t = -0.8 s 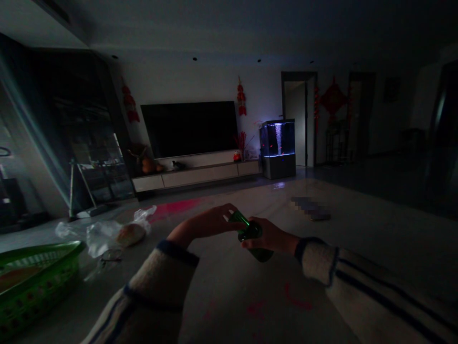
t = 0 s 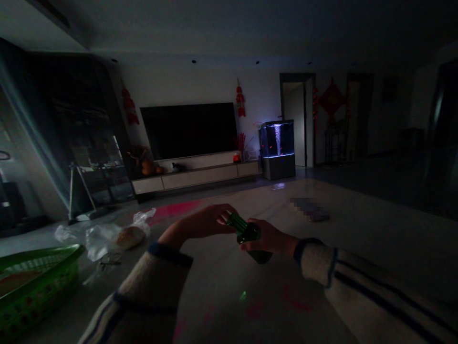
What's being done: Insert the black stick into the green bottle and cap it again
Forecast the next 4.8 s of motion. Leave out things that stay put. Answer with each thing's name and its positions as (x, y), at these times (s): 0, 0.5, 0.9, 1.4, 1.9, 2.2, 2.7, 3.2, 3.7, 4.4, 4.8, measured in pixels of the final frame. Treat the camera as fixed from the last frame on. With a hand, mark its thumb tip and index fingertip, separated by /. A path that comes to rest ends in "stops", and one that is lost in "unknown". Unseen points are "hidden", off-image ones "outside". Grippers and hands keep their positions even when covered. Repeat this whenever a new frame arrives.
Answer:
dark green bottle: (255, 244) (255, 243) (255, 243) (255, 241) (255, 241) (255, 241) (257, 231) (263, 224) stops
right hand: (241, 251)/(245, 236) (241, 251)/(244, 233) (242, 250)/(244, 234) (242, 247)/(245, 231) (242, 247)/(244, 231) (242, 247)/(244, 231) (246, 236)/(247, 221) (252, 225)/(257, 212) (258, 223)/(260, 209) (261, 213)/(264, 197) (254, 218)/(254, 212)

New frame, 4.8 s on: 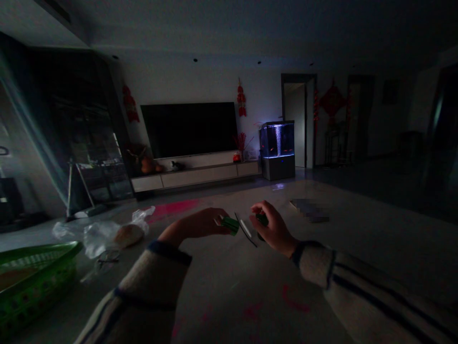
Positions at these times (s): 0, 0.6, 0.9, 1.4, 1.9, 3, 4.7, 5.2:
green bottle cap: (230, 226) (236, 221) (234, 225) (234, 227) (234, 240) (205, 248) (200, 253) (200, 253)
left hand: (232, 234)/(231, 224) (236, 229)/(235, 223) (236, 236)/(236, 229) (235, 242)/(237, 233) (227, 237)/(225, 230) (204, 240)/(203, 250) (197, 234)/(196, 237) (198, 234)/(196, 233)
right hand: (252, 218)/(253, 212) (240, 232)/(242, 220) (240, 231)/(241, 220) (238, 234)/(239, 224) (237, 246)/(237, 233) (238, 241)/(236, 229) (251, 238)/(251, 243) (251, 244)/(255, 246)

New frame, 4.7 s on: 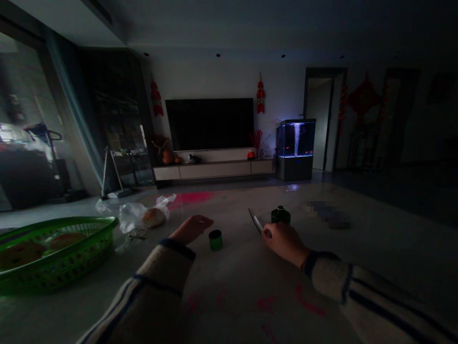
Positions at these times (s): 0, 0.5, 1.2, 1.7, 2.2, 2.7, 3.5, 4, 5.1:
dark green bottle: (281, 221) (281, 221) (280, 223) (280, 223) (257, 234) (252, 238) (251, 238) hidden (247, 235)
thin black stick: (258, 226) (258, 226) (258, 226) (258, 226) (258, 226) (258, 226) (258, 226) (269, 236) (275, 235)
left hand: (215, 223)/(212, 226) (215, 223)/(212, 222) (216, 223)/(213, 222) (213, 221)/(212, 224) (215, 221)/(214, 224) (242, 230)/(240, 217) (260, 253)/(251, 229) unknown
right hand: (265, 233)/(265, 238) (265, 239)/(268, 241) (270, 220)/(281, 203) (271, 219)/(281, 210) (251, 238)/(255, 222) (262, 219)/(259, 214) (270, 237)/(269, 240) (290, 240)/(286, 240) (272, 232)/(276, 235)

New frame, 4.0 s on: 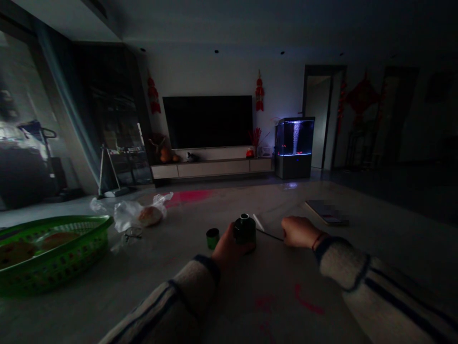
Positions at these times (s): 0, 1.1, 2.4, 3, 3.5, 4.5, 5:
thin black stick: (266, 234) (273, 233) (269, 191) (271, 198) (268, 200) (269, 199) (260, 198)
right hand: (287, 239)/(284, 238) (269, 231)/(274, 234) (259, 208)/(257, 209) (278, 194)/(276, 194) (287, 184)/(286, 186) (272, 197)/(271, 199) (260, 226)/(263, 224)

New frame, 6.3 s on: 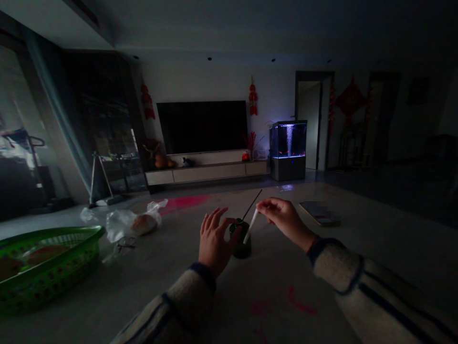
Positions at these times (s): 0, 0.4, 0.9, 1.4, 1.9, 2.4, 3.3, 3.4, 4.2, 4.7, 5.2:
short white wick: (251, 225) (250, 215) (249, 211) (244, 215) (239, 216) hidden hidden hidden hidden hidden hidden
right hand: (258, 208)/(257, 209) (262, 203)/(261, 204) (259, 206)/(259, 205) (250, 215)/(245, 211) (235, 214)/(235, 215) (238, 218)/(239, 219) (238, 219)/(240, 221) (239, 219)/(240, 220) (238, 219)/(241, 221) (237, 220)/(237, 222) (251, 214)/(251, 217)

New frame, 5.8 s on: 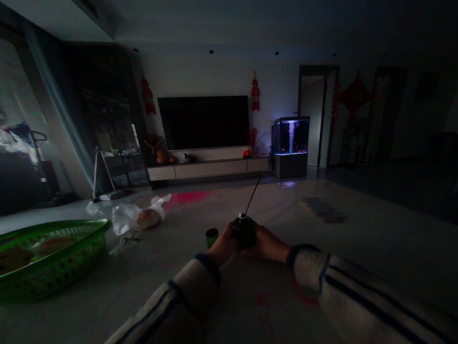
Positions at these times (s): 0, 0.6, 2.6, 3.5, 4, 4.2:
dark green bottle: (244, 233) (246, 225) hidden (246, 205) stops
thin black stick: (253, 195) (253, 193) hidden (246, 177) (242, 180) (240, 181)
left hand: (239, 242)/(244, 221) (242, 242)/(242, 227) (240, 243)/(242, 234) stops
right hand: (242, 255)/(242, 229) (242, 245)/(241, 232) unknown

